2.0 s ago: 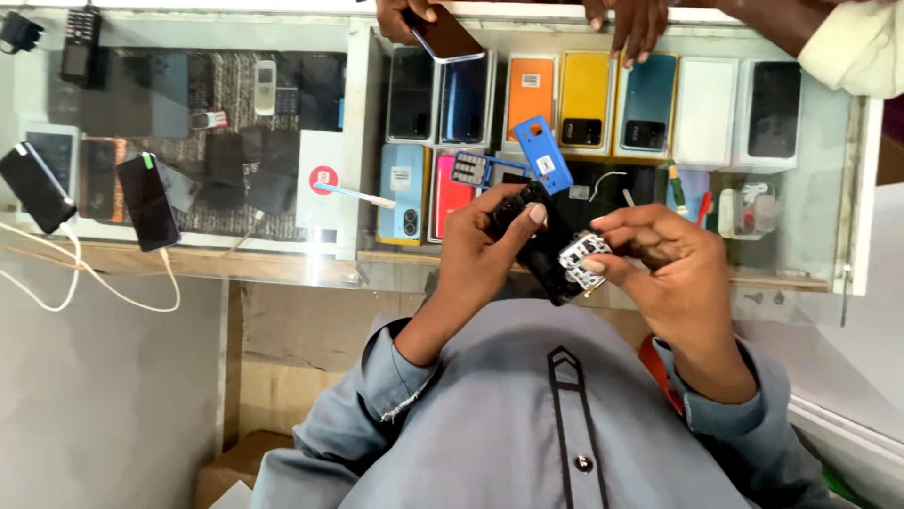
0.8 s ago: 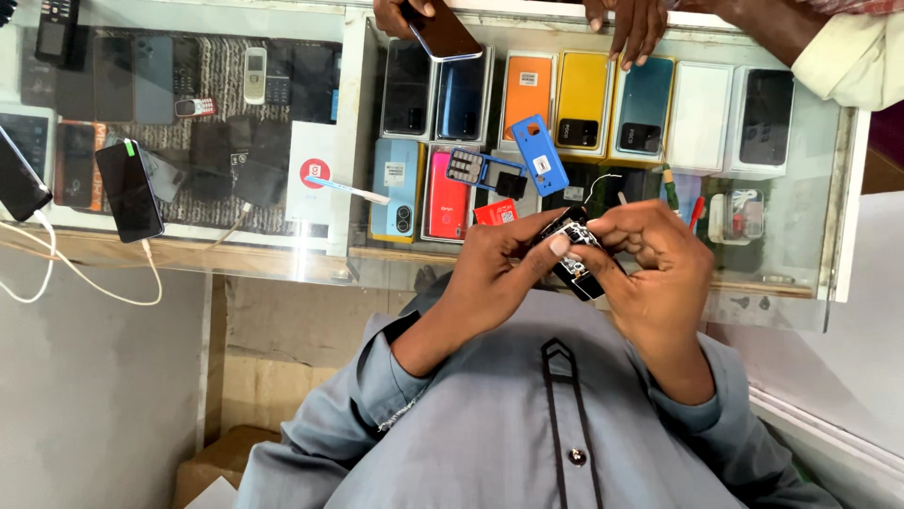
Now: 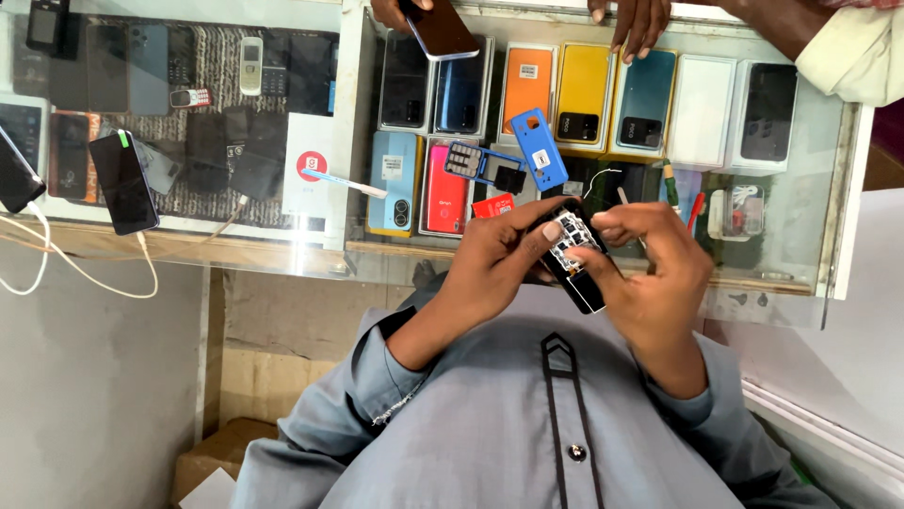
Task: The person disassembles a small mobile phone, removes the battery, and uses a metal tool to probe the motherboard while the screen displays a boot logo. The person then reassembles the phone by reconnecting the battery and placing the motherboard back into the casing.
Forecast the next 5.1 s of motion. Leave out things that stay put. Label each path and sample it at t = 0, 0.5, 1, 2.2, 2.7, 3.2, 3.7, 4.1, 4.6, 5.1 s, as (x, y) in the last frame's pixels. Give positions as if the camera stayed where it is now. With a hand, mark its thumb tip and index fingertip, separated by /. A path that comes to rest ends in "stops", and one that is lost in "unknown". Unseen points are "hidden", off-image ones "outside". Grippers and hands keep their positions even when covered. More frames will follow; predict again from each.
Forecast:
white phone motherboard with attached screen: (575, 256) (574, 250) (574, 254) (573, 256) (573, 260) (568, 286) (560, 292) (562, 286) stops
black phone casing: (572, 253) (574, 250) (574, 252) (573, 253) (574, 260) (565, 284) (555, 291) (558, 286) (557, 288) (563, 284)
left hand: (552, 227)/(575, 203) (545, 230)/(564, 207) (540, 223)/(566, 208) (560, 246)/(569, 213) (556, 242)/(566, 215) (557, 250)/(574, 240) (550, 256)/(566, 248) (555, 253)/(569, 247) (554, 253)/(568, 247) (564, 258)/(576, 248)
right hand: (567, 248)/(602, 217) (555, 261)/(576, 229) (559, 266)/(577, 234) (563, 266)/(578, 235) (571, 265)/(594, 233) (593, 243)/(592, 226) (583, 249)/(582, 241) (589, 232)/(585, 220) (591, 240)/(583, 227) (597, 247)/(595, 232)

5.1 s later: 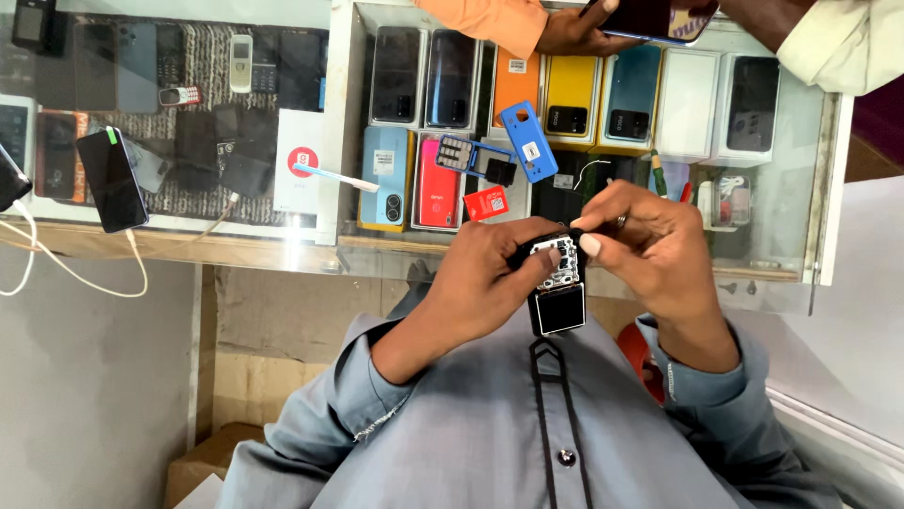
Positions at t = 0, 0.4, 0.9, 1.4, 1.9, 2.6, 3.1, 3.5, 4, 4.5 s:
white phone motherboard with attached screen: (558, 281) (555, 266) (552, 268) (552, 270) (551, 265) (557, 261) stops
black phone casing: (554, 279) (551, 263) (547, 265) (547, 267) (548, 262) (555, 257) stops
left hand: (554, 252)/(566, 242) (557, 249)/(568, 233) (551, 239)/(565, 227) (550, 236)/(566, 229) (548, 229)/(562, 224) (553, 217)/(559, 219) (552, 219)/(557, 216) (553, 221)/(553, 204) (553, 228)/(555, 205) (554, 231)/(556, 206)
right hand: (587, 241)/(585, 226) (584, 237)/(587, 217) (589, 226)/(585, 211) (588, 229)/(583, 215) (579, 216)/(577, 205) (576, 225)/(573, 208) (575, 228)/(570, 211) (571, 215)/(576, 195) (566, 217)/(573, 204) (569, 219)/(575, 203)

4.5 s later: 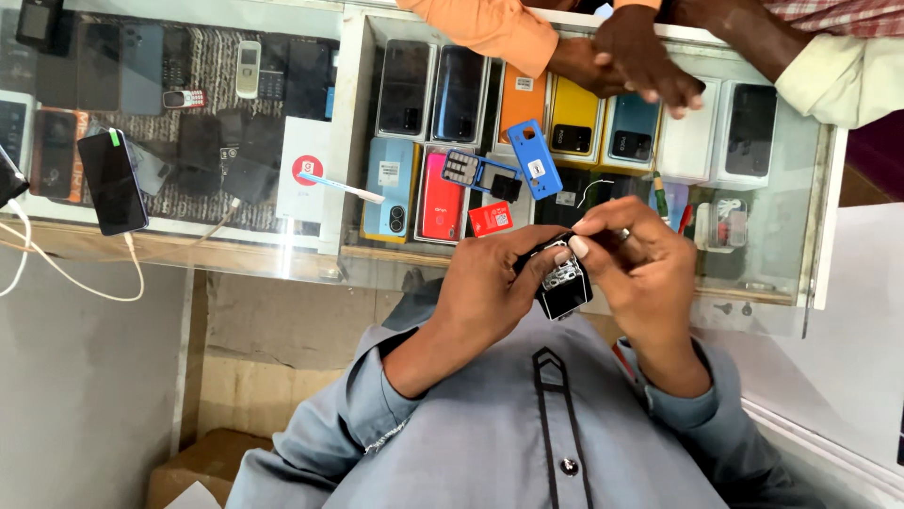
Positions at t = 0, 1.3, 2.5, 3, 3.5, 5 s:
left hand: (565, 253)/(567, 229) (552, 240)/(558, 228) (555, 247)/(563, 225) (551, 249)/(558, 234) (558, 253)/(556, 246) (560, 244)/(562, 223)
right hand: (579, 242)/(586, 227) (586, 242)/(580, 233) (581, 259)/(574, 243) (573, 258)/(571, 245) (581, 261)/(576, 252) (586, 251)/(578, 243)

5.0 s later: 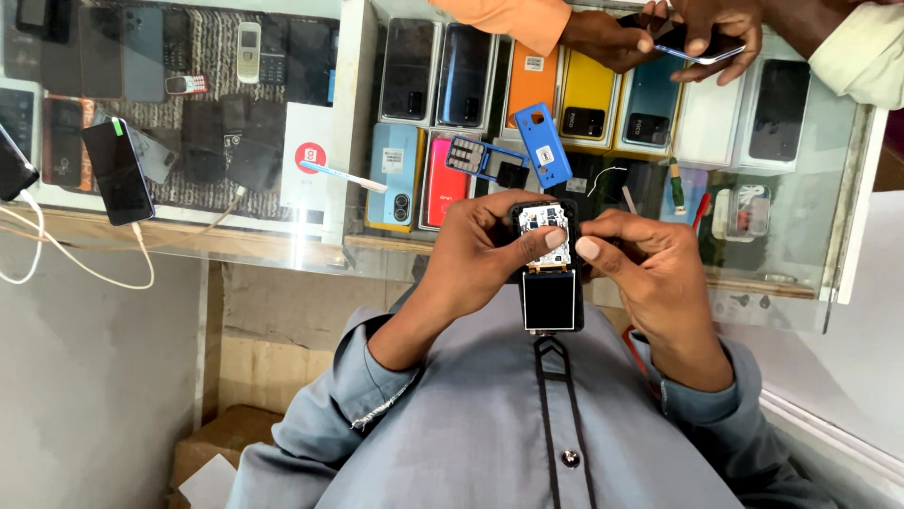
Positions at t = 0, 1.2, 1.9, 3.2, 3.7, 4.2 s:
white phone motherboard with attached screen: (547, 266) (547, 267) (551, 264) (564, 247) (568, 255) (573, 260)
black phone casing: (551, 264) (551, 266) (554, 262) (567, 245) (571, 254) (576, 259)
left hand: (558, 237)/(561, 214) (557, 235)/(558, 218) (564, 238)/(563, 217) (539, 231)/(554, 193) (539, 239)/(563, 200) (550, 236)/(567, 226)
right hand: (587, 243)/(578, 234) (581, 247)/(584, 236) (574, 244)/(575, 235) (593, 224)/(600, 215) (594, 233)/(602, 226) (599, 239)/(603, 229)

